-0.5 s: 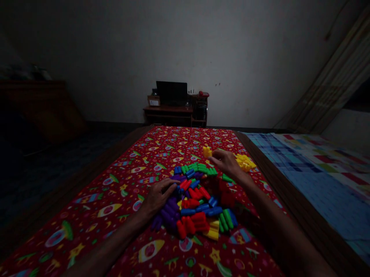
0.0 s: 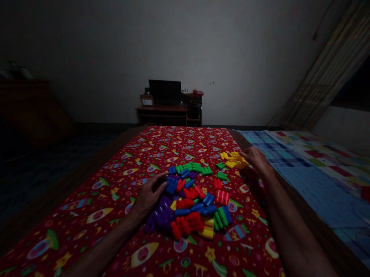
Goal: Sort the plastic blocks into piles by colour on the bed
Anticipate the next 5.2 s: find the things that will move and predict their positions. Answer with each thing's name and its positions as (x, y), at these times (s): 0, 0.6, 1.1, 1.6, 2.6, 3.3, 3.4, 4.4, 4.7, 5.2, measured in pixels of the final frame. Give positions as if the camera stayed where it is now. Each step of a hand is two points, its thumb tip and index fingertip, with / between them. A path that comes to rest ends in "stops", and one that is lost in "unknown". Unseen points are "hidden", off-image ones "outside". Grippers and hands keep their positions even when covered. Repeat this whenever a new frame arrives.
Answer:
yellow plastic block: (173, 205) (173, 205) (175, 216) (194, 190) (222, 153) (235, 163) hidden hidden hidden hidden
yellow plastic block: (208, 229) (208, 229) (208, 229) (208, 229) (208, 229) (208, 229) (208, 229) (230, 174) (234, 165) (237, 158)
left hand: (167, 182)/(168, 174) (174, 190)/(177, 180) (167, 182)/(170, 175) stops
right hand: (240, 153)/(243, 156) (191, 197)/(193, 199) (175, 226)/(169, 218) (181, 212)/(177, 213) (228, 152)/(223, 152) (236, 149)/(231, 148) (217, 160)/(214, 163) unknown

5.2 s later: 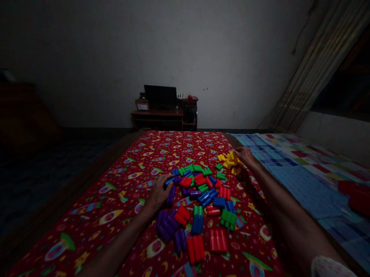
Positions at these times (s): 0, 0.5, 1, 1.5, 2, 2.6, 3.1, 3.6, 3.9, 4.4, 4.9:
small green plastic block: hidden hidden hidden hidden hidden hidden hidden (190, 164) (190, 164) (190, 163) (203, 160)
large green plastic block: (228, 219) (228, 219) (228, 219) (228, 219) (228, 219) (228, 219) (228, 219) (227, 218) (215, 218) (198, 218) (198, 218)
large red plastic block: (218, 240) (218, 240) (218, 240) (218, 240) (218, 240) (218, 240) (218, 240) (218, 240) (207, 248) stops
left hand: (172, 182)/(174, 177) (172, 181)/(175, 177) (172, 182)/(174, 177) (172, 182)/(174, 177) (172, 181)/(174, 177) (171, 182)/(174, 177) (164, 176)/(168, 170) (164, 177)/(169, 171) stops
right hand: (235, 152)/(233, 152) (242, 159)/(240, 160) (228, 171)/(231, 158) (224, 161)/(225, 153) (218, 159)/(219, 158) (217, 157)/(215, 154) (197, 172)/(190, 169) (225, 214)/(222, 194) (187, 213)/(184, 192) (192, 168)/(188, 162) (202, 163)/(200, 158)

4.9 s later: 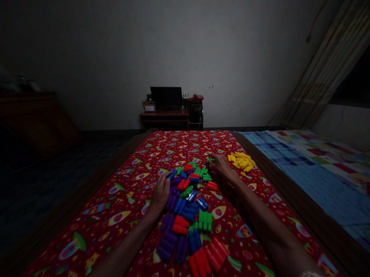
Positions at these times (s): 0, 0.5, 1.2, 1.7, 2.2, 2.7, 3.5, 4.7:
green plastic block: (206, 177) (206, 177) (206, 177) (200, 172) (213, 156) (216, 158) hidden hidden
right hand: (209, 163)/(207, 157) (213, 164)/(210, 161) (217, 161)/(216, 156) (198, 178)/(197, 173) (215, 158)/(212, 156) (208, 180)/(203, 178) (209, 162)/(206, 161) (192, 183)/(188, 182)

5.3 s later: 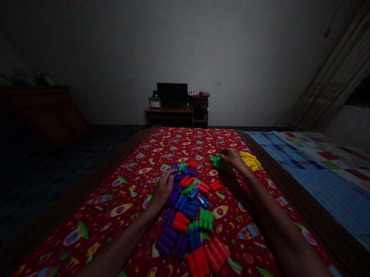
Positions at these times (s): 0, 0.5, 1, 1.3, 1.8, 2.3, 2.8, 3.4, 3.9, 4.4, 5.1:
green plastic block: (182, 166) (182, 167) (195, 157) (213, 159) (216, 159) hidden hidden hidden hidden hidden hidden
green plastic block: (188, 189) (188, 189) (188, 189) (188, 189) (188, 189) (201, 175) (211, 165) (214, 165) (217, 165) hidden hidden
large green plastic block: (206, 220) (206, 220) (206, 220) (206, 220) (206, 220) (206, 220) (206, 220) (206, 220) (206, 220) (215, 163) (217, 163)
right hand: (220, 154)/(218, 155) (186, 165)/(180, 164) (195, 158)/(192, 156) (213, 151)/(211, 151) (187, 183)/(186, 185) (187, 192)/(184, 184) (210, 162)/(206, 160) (197, 172)/(193, 174) (213, 230)/(201, 214) (223, 160)/(219, 158) (189, 242)/(179, 232)

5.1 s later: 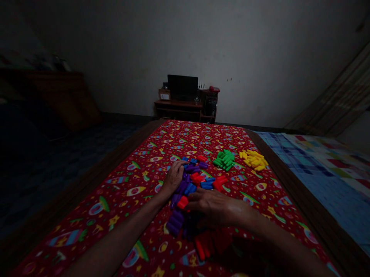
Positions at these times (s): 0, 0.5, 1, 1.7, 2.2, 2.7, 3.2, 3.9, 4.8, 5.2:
green plastic block: (200, 212) (200, 212) (200, 212) (217, 176) (226, 156) (224, 156) hidden hidden hidden hidden
right hand: (197, 224)/(188, 215) (201, 212)/(198, 210) (215, 172)/(212, 174) (224, 192)/(216, 182) (228, 165)/(230, 165) (224, 148)/(234, 156) (218, 167)/(220, 150) (214, 158)/(217, 147) (216, 153)/(218, 143) (226, 185)/(217, 177)

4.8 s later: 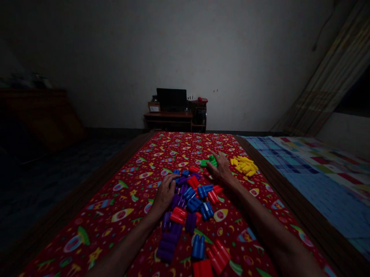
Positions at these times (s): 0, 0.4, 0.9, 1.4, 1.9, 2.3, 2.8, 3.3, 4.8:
red plastic block: (217, 189) (217, 189) (260, 184) (262, 192) stops
red plastic block: (213, 197) (213, 197) (213, 197) (216, 197) (246, 186) (261, 195) stops
red plastic block: (193, 182) (193, 182) (193, 182) (193, 182) (193, 182) (193, 180) (260, 191) stops
right hand: (208, 163)/(209, 153) (220, 196)/(211, 188) (254, 185)/(252, 178) (216, 200)/(211, 192) (240, 184)/(235, 179) (192, 182)/(190, 176) (259, 196)/(254, 185) (203, 173)/(201, 171) (188, 214)/(187, 212)

